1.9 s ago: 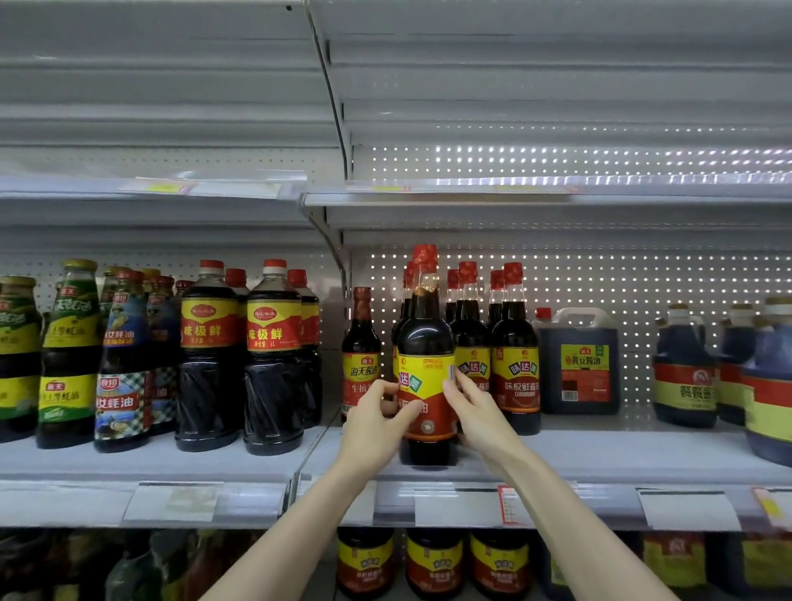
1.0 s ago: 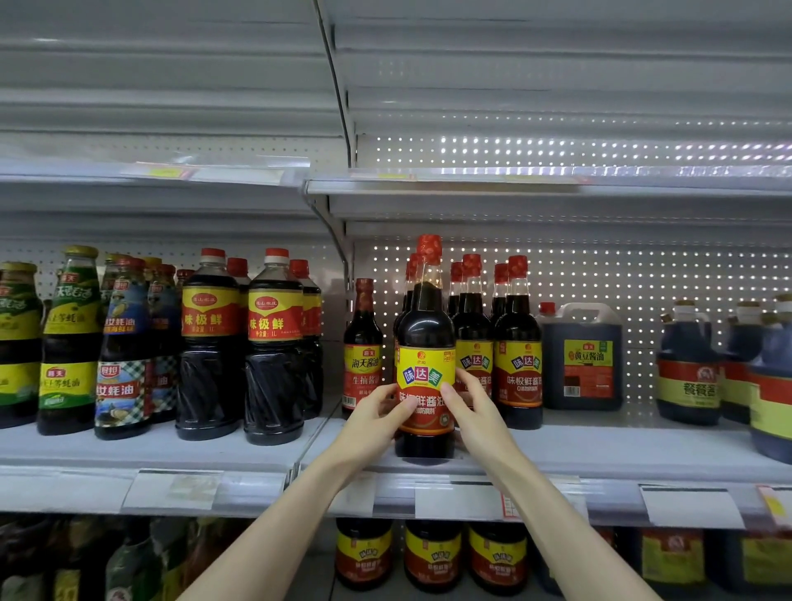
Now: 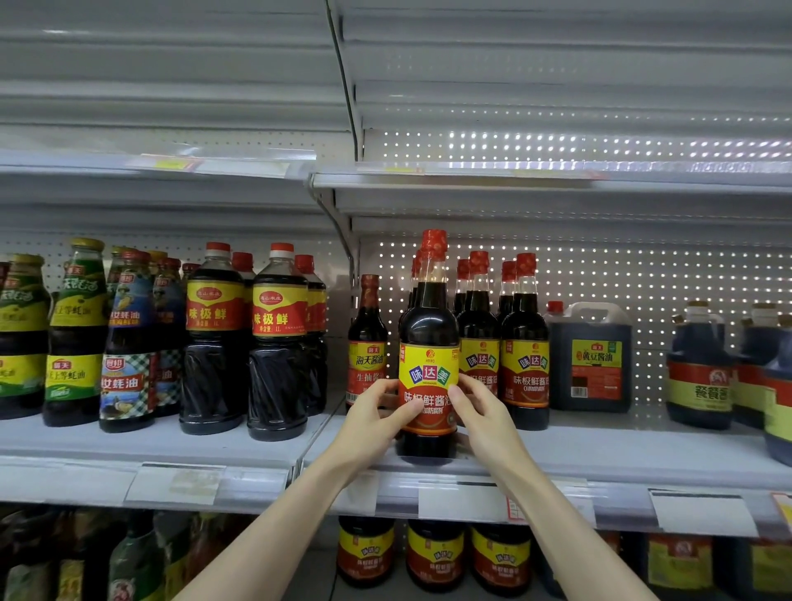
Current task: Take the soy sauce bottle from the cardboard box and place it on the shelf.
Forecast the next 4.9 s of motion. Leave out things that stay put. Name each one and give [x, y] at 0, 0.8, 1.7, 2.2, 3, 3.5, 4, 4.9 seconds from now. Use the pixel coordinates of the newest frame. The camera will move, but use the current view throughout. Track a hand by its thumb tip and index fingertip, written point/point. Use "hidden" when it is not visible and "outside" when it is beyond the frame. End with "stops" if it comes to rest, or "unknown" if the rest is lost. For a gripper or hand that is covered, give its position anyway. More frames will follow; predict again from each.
left hand: [420, 395]/[410, 376] [425, 390]/[405, 371] outside outside outside outside outside outside
right hand: [448, 383]/[447, 366] [480, 382]/[479, 363] outside outside outside outside outside outside

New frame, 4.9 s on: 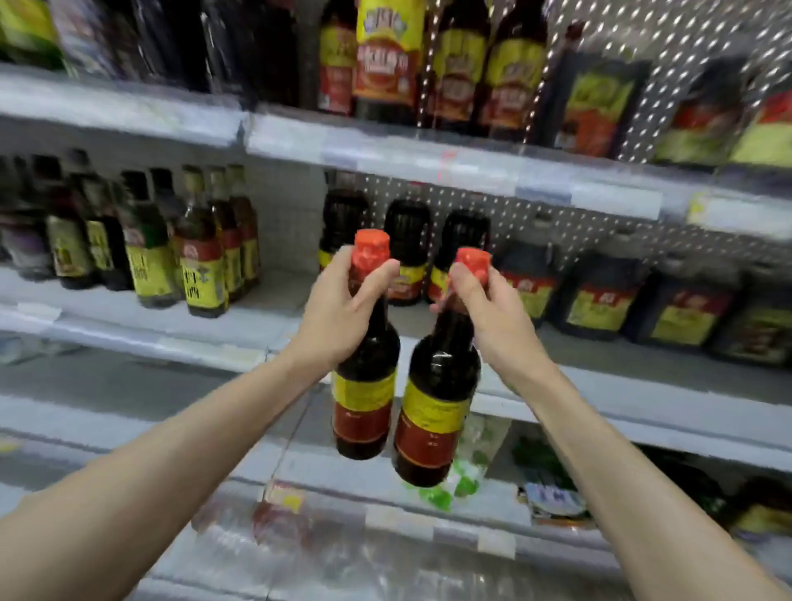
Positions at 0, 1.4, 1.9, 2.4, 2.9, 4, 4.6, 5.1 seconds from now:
tall red-capped soy sauce bottle: [365, 359] outside [487, 8] [473, 32] [472, 35] [476, 17] stops
tall red-capped soy sauce bottle: [443, 378] outside outside [547, 32] [550, 28] [553, 8] stops
left hand: [392, 256]/[379, 273] outside outside outside [489, 60]/[446, 22] [465, 13]/[450, 10] [454, 6]/[441, 15] outside/[468, 19]
right hand: [449, 261]/[442, 276] outside outside outside [523, 49]/[571, 29] outside [512, 0]/[489, 3] outside/[496, 25]

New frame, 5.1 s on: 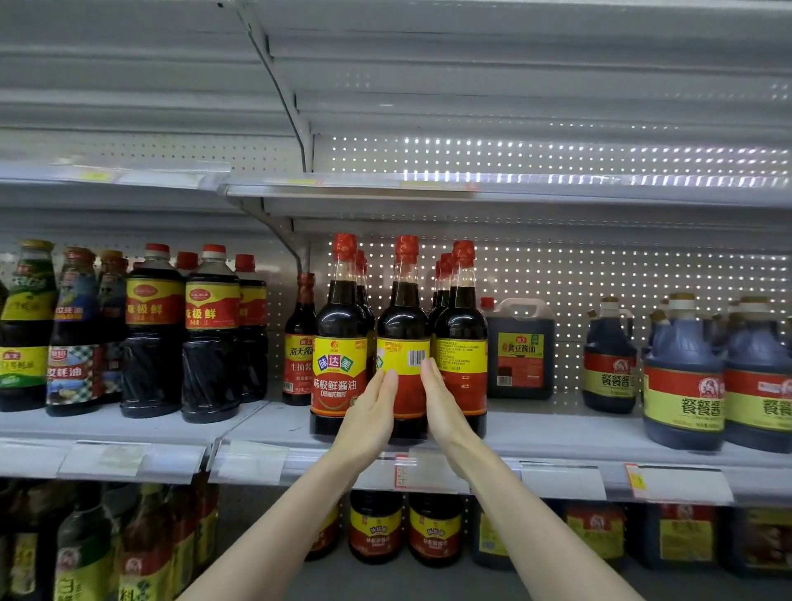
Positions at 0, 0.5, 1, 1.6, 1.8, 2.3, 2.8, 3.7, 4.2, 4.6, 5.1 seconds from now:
left hand: [395, 362]/[399, 356] [383, 359]/[396, 355] [381, 357]/[387, 355] [379, 366]/[383, 358] [383, 365]/[391, 358] [386, 372]/[396, 368] [458, 375]/[449, 363] [462, 374]/[447, 362] [460, 376]/[445, 362] [466, 381]/[447, 365] [469, 389]/[450, 369]
right hand: [417, 352]/[422, 351] [420, 352]/[411, 353] [421, 358]/[410, 352] [426, 361]/[413, 359] [423, 363]/[408, 356] [424, 364]/[411, 364] [508, 355]/[491, 358] [501, 356]/[475, 356] [511, 361]/[482, 359] [485, 368]/[473, 361] [479, 372]/[474, 360]

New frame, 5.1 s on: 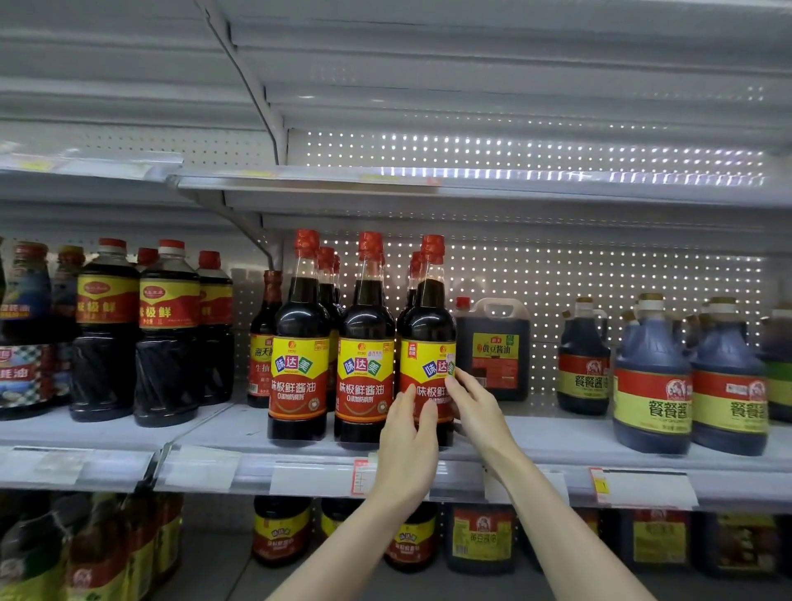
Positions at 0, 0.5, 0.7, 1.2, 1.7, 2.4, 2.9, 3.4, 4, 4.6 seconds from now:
left hand: [429, 392]/[413, 371] [420, 393]/[409, 372] [419, 395]/[408, 375] [412, 396]/[406, 378] [411, 394]/[406, 378] [412, 414]/[400, 390] [443, 577]/[435, 541] outside outside outside
right hand: [444, 374]/[440, 362] [439, 382]/[442, 362] [439, 384]/[443, 364] [437, 386]/[447, 368] [436, 387]/[448, 371] [446, 389]/[456, 376] [485, 556]/[483, 548] outside outside outside

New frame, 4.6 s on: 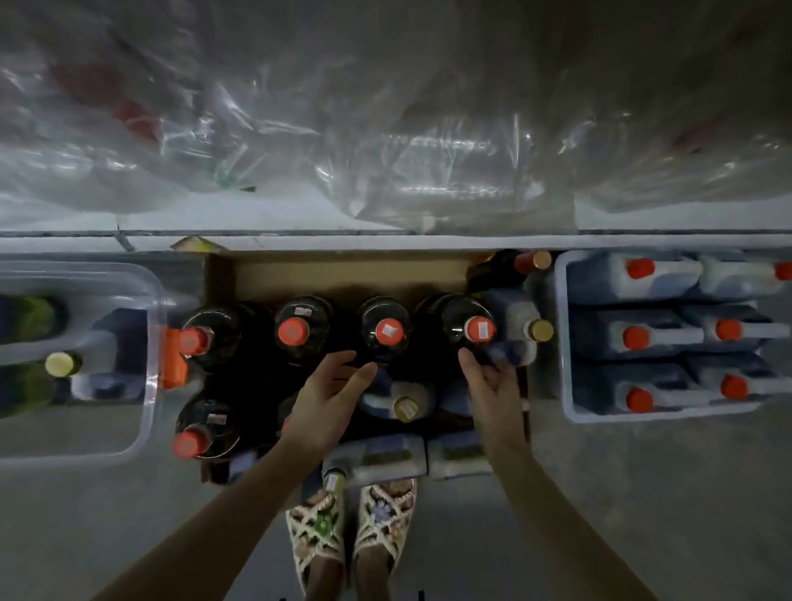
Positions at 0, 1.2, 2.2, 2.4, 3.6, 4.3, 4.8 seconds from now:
large soy sauce jug with red handle: [455, 327] [475, 312] hidden hidden hidden hidden hidden
left hand: [370, 362]/[362, 349] [373, 342]/[366, 329] unknown
right hand: [456, 349]/[469, 355] [503, 273]/[518, 276] unknown

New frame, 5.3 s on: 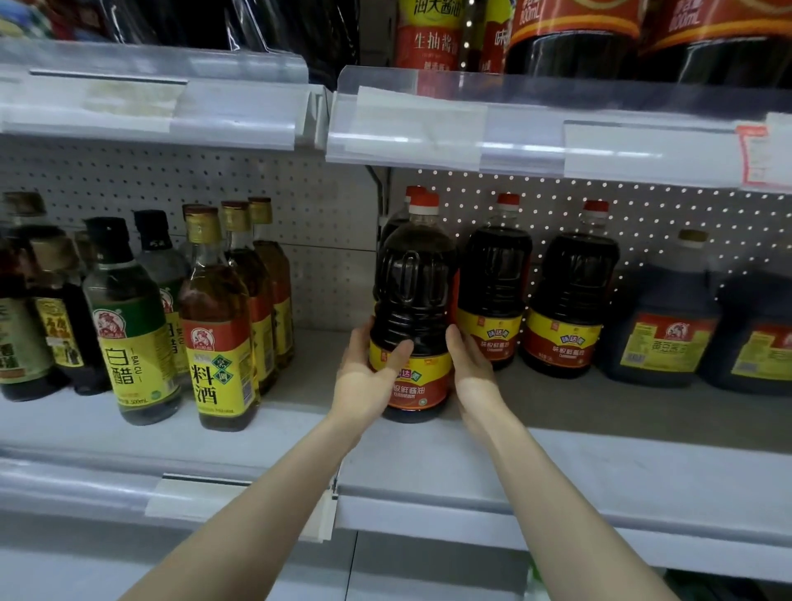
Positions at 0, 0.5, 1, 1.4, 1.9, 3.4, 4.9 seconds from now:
large soy sauce jug with red handle: [415, 310] [414, 310] [414, 306] [414, 305] [412, 302] [454, 321] hidden
left hand: [407, 338]/[377, 313] [397, 347]/[377, 320] [399, 346]/[379, 322] [397, 342]/[377, 319] [396, 343]/[376, 318] [564, 598]/[514, 539] outside
right hand: [445, 322]/[447, 316] [435, 341]/[455, 321] [436, 336]/[450, 321] [432, 337]/[449, 324] [434, 338]/[450, 325] [618, 562]/[600, 553] outside

